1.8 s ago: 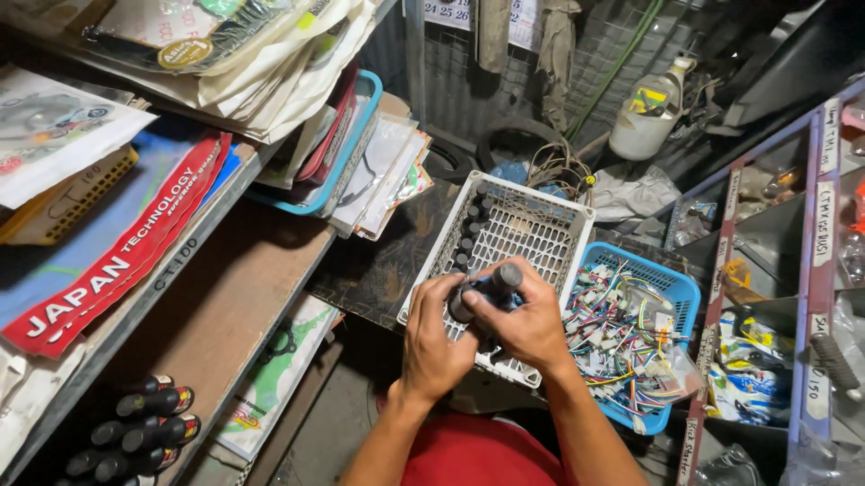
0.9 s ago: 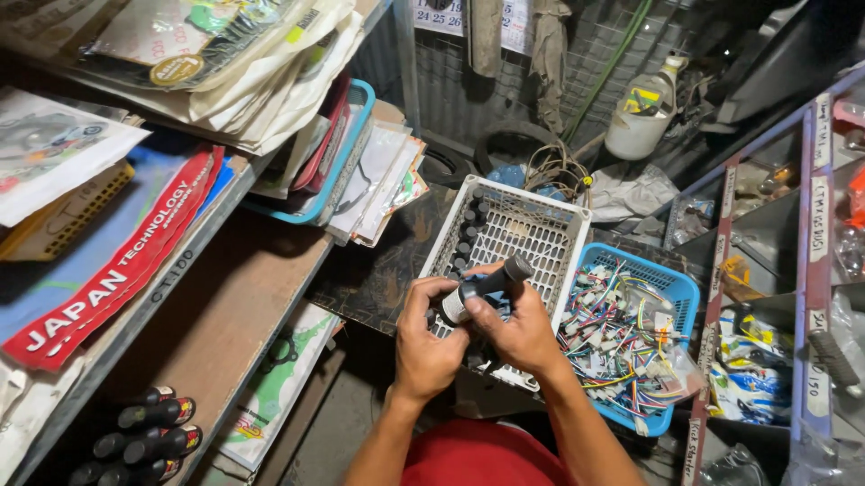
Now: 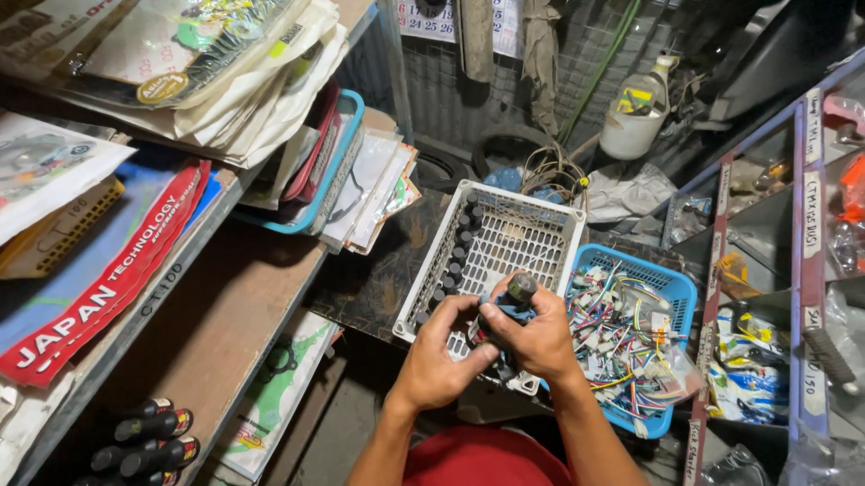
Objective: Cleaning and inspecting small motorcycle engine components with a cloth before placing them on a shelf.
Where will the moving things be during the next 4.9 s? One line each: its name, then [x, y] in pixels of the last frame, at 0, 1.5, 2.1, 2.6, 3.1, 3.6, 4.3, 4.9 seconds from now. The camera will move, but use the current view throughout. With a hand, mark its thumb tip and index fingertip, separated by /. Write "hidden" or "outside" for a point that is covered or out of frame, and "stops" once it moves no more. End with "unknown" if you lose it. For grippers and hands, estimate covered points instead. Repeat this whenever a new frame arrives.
small black bottle with cap: [506, 305] [474, 295] [476, 304] [496, 304] [434, 283] [444, 290] [419, 285] [467, 283]
blue cleaning cloth: [514, 316] [489, 323] [488, 325] [508, 325] [460, 335] [474, 348] [456, 359] [489, 314]
left hand: [489, 353]/[480, 305] [461, 341]/[452, 282] [471, 356]/[458, 295] [485, 356]/[485, 299] [458, 322]/[429, 283] [470, 319]/[453, 275] [455, 315]/[431, 277] [469, 324]/[462, 285]
right hand: [486, 312]/[491, 309] [474, 316]/[466, 292] [473, 320]/[468, 304] [491, 321]/[486, 308] [470, 301]/[451, 283] [483, 299]/[461, 300] [459, 309]/[456, 327] [478, 311]/[476, 284]

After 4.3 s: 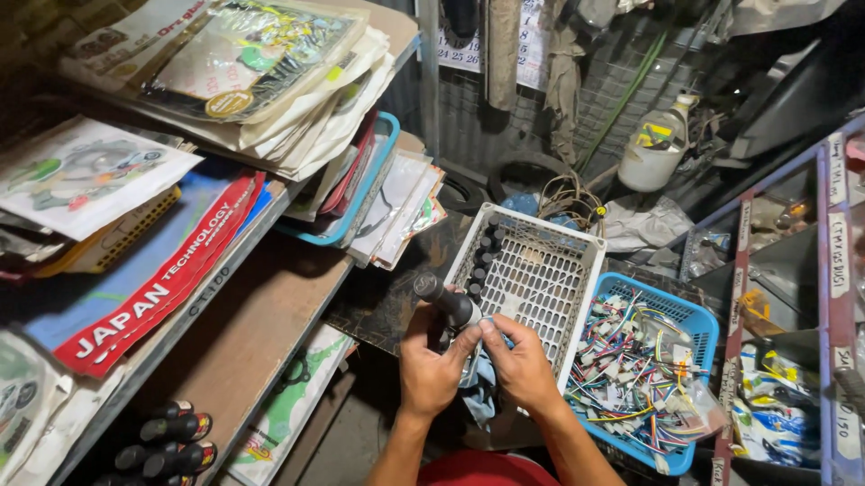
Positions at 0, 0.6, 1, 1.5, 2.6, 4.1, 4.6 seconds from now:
small black bottle with cap: [447, 301] [494, 301] [507, 315] [503, 314] [507, 309] [454, 312] [484, 297]
blue cleaning cloth: [478, 378] [514, 334] [517, 342] [504, 344] [509, 345] [484, 388] [510, 366]
left hand: [482, 332]/[459, 294] [495, 343]/[490, 303] [492, 356]/[497, 302] [485, 361]/[482, 306] [491, 364]/[485, 298] [486, 335]/[449, 300] [509, 330]/[487, 296]
right hand: [484, 327]/[479, 345] [503, 330]/[501, 303] [502, 328]/[499, 312] [501, 321]/[496, 312] [497, 322]/[494, 308] [484, 317]/[471, 341] [520, 320]/[515, 336]

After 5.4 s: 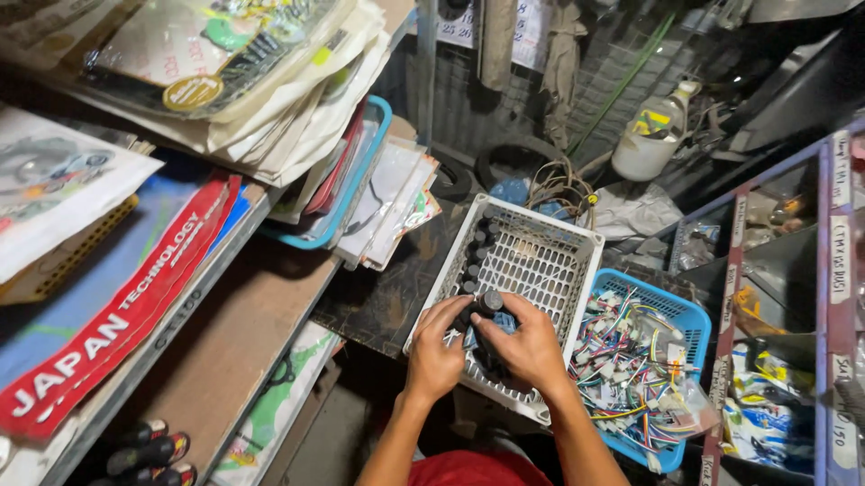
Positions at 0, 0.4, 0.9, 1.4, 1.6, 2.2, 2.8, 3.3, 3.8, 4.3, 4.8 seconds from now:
small black bottle with cap: [481, 309] [509, 288] [519, 272] [522, 250] [522, 246] [518, 243] [495, 254] stops
blue cleaning cloth: [492, 337] [510, 322] [518, 321] [519, 307] [519, 306] [519, 303] [519, 302] [468, 288] [293, 401] [230, 449] [234, 429]
small black bottle with cap: [151, 454] [151, 454] [151, 454] [151, 454] [151, 454] [151, 454] [151, 454] [151, 454] [151, 454] outside [173, 483]
left hand: [459, 341]/[470, 299] [494, 310]/[494, 289] [505, 302]/[505, 279] [512, 281]/[510, 259] [513, 277]/[510, 257] [511, 273]/[503, 250] [510, 273]/[494, 255] [456, 279]/[445, 260] [247, 415]/[220, 400] [210, 473]/[154, 458] [240, 468]/[198, 440]
right hand: [480, 325]/[482, 299] [505, 303]/[513, 286] [507, 284]/[512, 276] [515, 262]/[525, 255] [515, 258]/[521, 251] [513, 258]/[515, 248] [512, 259]/[514, 252] [451, 267]/[446, 257] [246, 388]/[244, 375] [177, 455]/[157, 424] [217, 443]/[205, 414]

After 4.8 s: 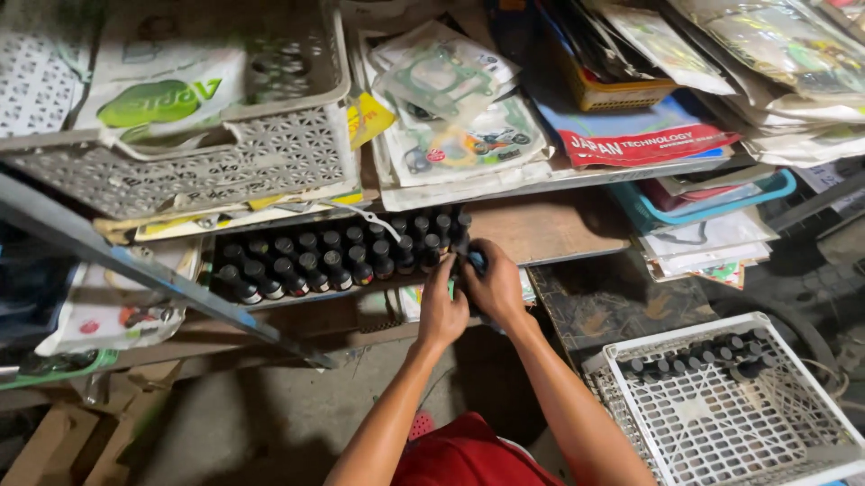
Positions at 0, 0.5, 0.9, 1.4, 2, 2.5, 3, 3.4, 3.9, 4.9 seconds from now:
blue cleaning cloth: [476, 270] [578, 342] [678, 389] [771, 464] [770, 446] [748, 423] [759, 424] [783, 419] [792, 445] [731, 402]
small black bottle with cap: [459, 257] [534, 318] [633, 371] [745, 433] [747, 410] [748, 403] [773, 421] [790, 421] [794, 443] [733, 406]
left hand: [455, 295]/[456, 254] [516, 347]/[537, 320] [612, 393]/[634, 360] [720, 447]/[756, 424] [734, 430]/[761, 409] [672, 402]/[746, 380] [724, 422]/[735, 399] [729, 441]/[758, 398] [715, 447]/[748, 419] [679, 432]/[697, 384]
right hand: [464, 266]/[470, 245] [586, 317]/[585, 305] [698, 390]/[711, 358] [792, 446]/[789, 431] [795, 415]/[805, 408] [721, 396]/[727, 386] [736, 413]/[739, 402] [773, 398]/[758, 400] [772, 414]/[766, 424] [699, 382]/[708, 398]

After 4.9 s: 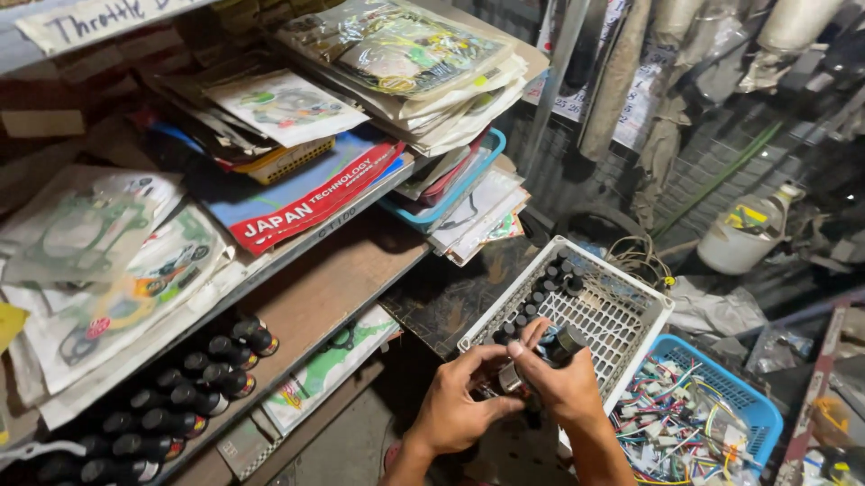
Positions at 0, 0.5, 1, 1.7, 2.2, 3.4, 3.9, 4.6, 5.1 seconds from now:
blue cleaning cloth: [545, 351] [555, 349] [529, 354] [553, 377] [546, 378] [570, 388] [564, 334] [575, 361] [583, 386]
small black bottle with cap: [541, 359] [549, 361] [518, 330] [548, 350] [539, 343] [561, 361] [552, 343] [552, 362] [568, 374]
left hand: [520, 409]/[511, 356] [533, 413]/[518, 344] [503, 372]/[504, 334] [522, 390]/[526, 350] [521, 383]/[519, 336] [536, 406]/[531, 401] [527, 383]/[529, 339] [524, 399]/[533, 355] [546, 410]/[555, 375]
right hand: [516, 349]/[529, 359] [537, 340]/[536, 348] [518, 362]/[514, 340] [546, 336]/[536, 333] [536, 328]/[526, 330] [558, 346]/[546, 349] [542, 336]/[538, 329] [558, 349]/[555, 336] [599, 365]/[561, 344]

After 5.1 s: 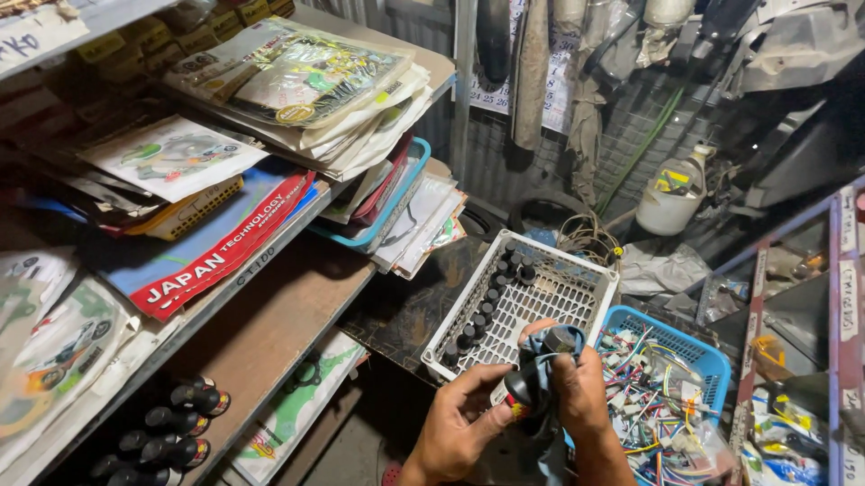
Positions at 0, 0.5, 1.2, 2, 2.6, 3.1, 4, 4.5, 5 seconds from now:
blue cleaning cloth: [549, 381] [586, 353] [521, 375] [539, 361] [521, 368] [476, 351] [504, 342] [466, 341] [477, 355]
small black bottle with cap: [532, 373] [529, 373] [493, 370] [509, 361] [485, 367] [460, 345] [472, 360] [448, 324] [446, 331]
left hand: [515, 414]/[521, 375] [521, 409]/[516, 372] [489, 403]/[484, 362] [509, 394]/[497, 356] [481, 395]/[479, 354] [465, 381]/[451, 338] [486, 391]/[482, 386] [437, 362]/[434, 333] [425, 373]/[428, 342]
right hand: [558, 358]/[523, 342] [635, 292]/[593, 293] [539, 334]/[514, 322] [544, 326]/[522, 308] [538, 315]/[518, 294] [476, 361]/[474, 324] [499, 335]/[490, 308] [466, 340]/[452, 317] [504, 352]/[468, 330]

